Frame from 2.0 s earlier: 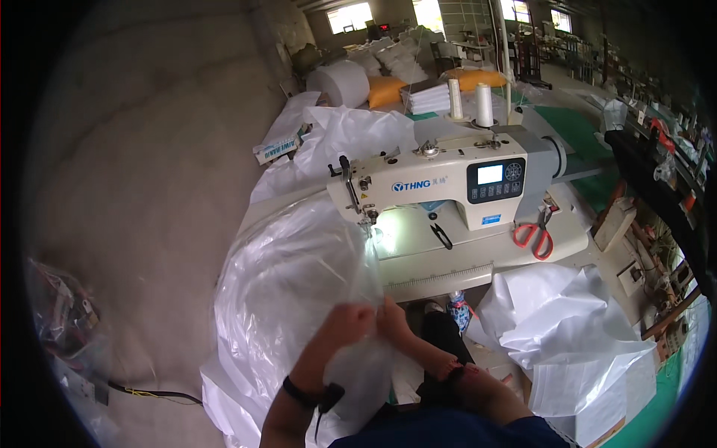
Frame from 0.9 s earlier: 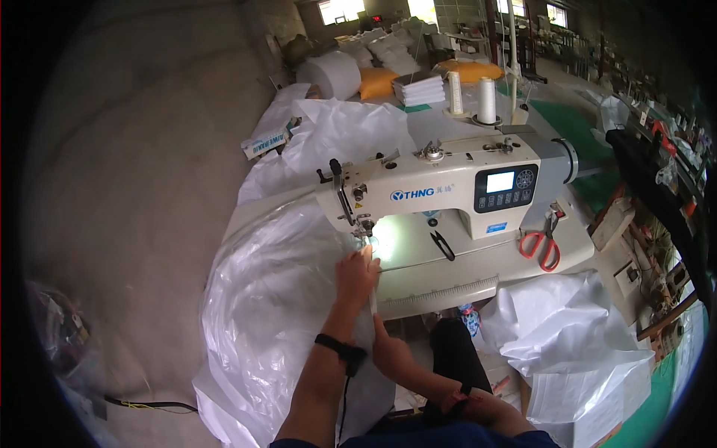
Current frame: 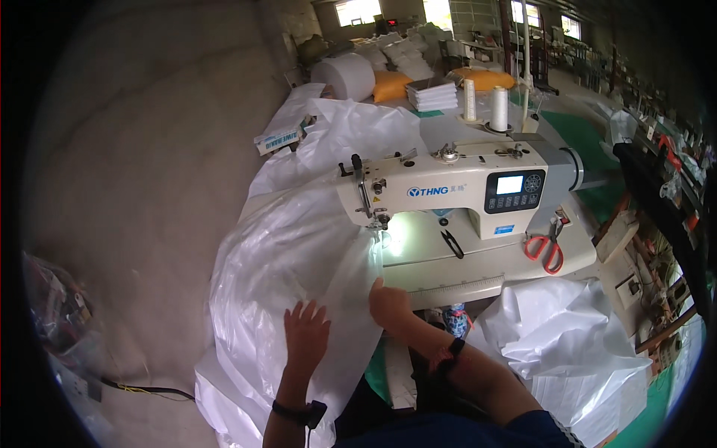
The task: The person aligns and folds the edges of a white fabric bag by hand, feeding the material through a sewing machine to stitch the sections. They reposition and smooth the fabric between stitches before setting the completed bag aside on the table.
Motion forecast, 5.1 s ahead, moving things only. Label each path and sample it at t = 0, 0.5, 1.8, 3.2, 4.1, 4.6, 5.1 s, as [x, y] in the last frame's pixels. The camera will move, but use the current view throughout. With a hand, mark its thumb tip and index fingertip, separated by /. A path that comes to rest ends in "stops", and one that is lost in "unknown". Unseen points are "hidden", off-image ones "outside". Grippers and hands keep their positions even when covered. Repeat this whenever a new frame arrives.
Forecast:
white fabric bag with clear plastic liner: [289, 308] [279, 302] [286, 299] [294, 330] [290, 329] [288, 312] [288, 320]
left hand: [328, 324]/[325, 310] [363, 365]/[350, 349] [284, 305]/[271, 290] [370, 361]/[361, 358] [391, 392]/[390, 387] [356, 390]/[349, 386] [364, 338]/[361, 338]
right hand: [377, 299]/[381, 278] [379, 264]/[383, 249] [377, 395]/[379, 394] [388, 365]/[383, 365] [395, 361]/[392, 352] [385, 326]/[386, 302] [382, 316]/[386, 293]

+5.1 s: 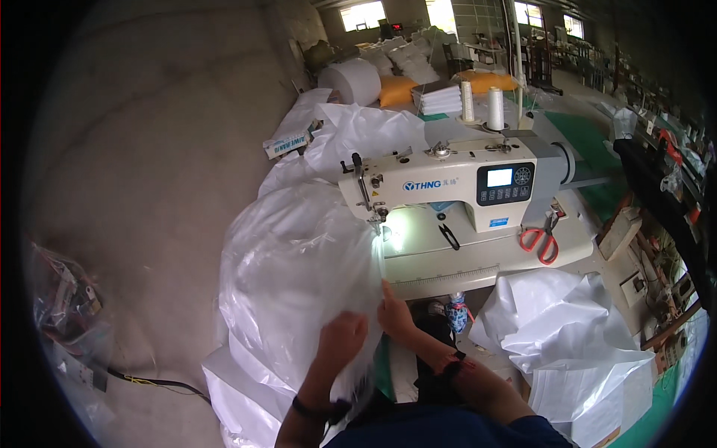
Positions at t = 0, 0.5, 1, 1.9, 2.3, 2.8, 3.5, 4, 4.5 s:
white fabric bag with clear plastic liner: [294, 308] [295, 290] [290, 285] [277, 286] [269, 299] [232, 338] [219, 341] [237, 340] [261, 312]
black thread snips: [449, 236] [449, 236] [443, 232] [371, 241] [416, 236] [449, 242] stops
left hand: [364, 324]/[361, 324] [386, 267]/[380, 262] [379, 260]/[377, 253] [349, 244]/[349, 243] [324, 253]/[326, 254] [329, 327]/[327, 311] [219, 422]/[223, 430] [321, 421]/[313, 416] [329, 413]/[330, 415]
right hand: [383, 306]/[387, 284] [390, 300]/[389, 284] [446, 244]/[450, 235] [378, 254]/[380, 247] [422, 249]/[424, 245] [308, 368]/[306, 353] [241, 280]/[220, 268] [241, 188]/[230, 173] [233, 215]/[226, 200]

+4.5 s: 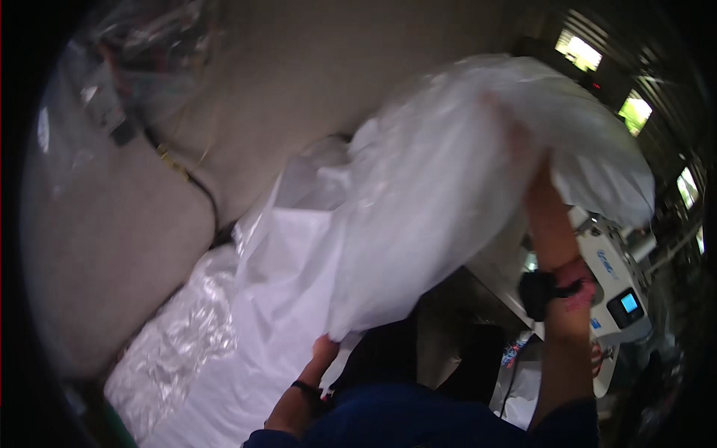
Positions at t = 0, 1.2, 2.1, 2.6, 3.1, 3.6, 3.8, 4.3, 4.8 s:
white fabric bag with clear plastic liner: [403, 218] [484, 114] [409, 164] [428, 216] [429, 244] [396, 259] [527, 188] [442, 190] [407, 211]
left hand: [339, 339]/[335, 339] [424, 246]/[427, 254] [442, 197]/[437, 181] [371, 181]/[376, 160] [461, 192]/[460, 184] [385, 166]/[376, 162] [232, 45]/[230, 32] [396, 134]/[390, 115] [432, 177]/[435, 162]
right hand: [490, 129]/[493, 111] [509, 290]/[518, 280] [439, 251]/[423, 252] [508, 245]/[511, 229] [547, 279]/[522, 255] [492, 324]/[487, 316] [599, 295]/[598, 283] [531, 169]/[533, 161] [458, 307]/[467, 302]

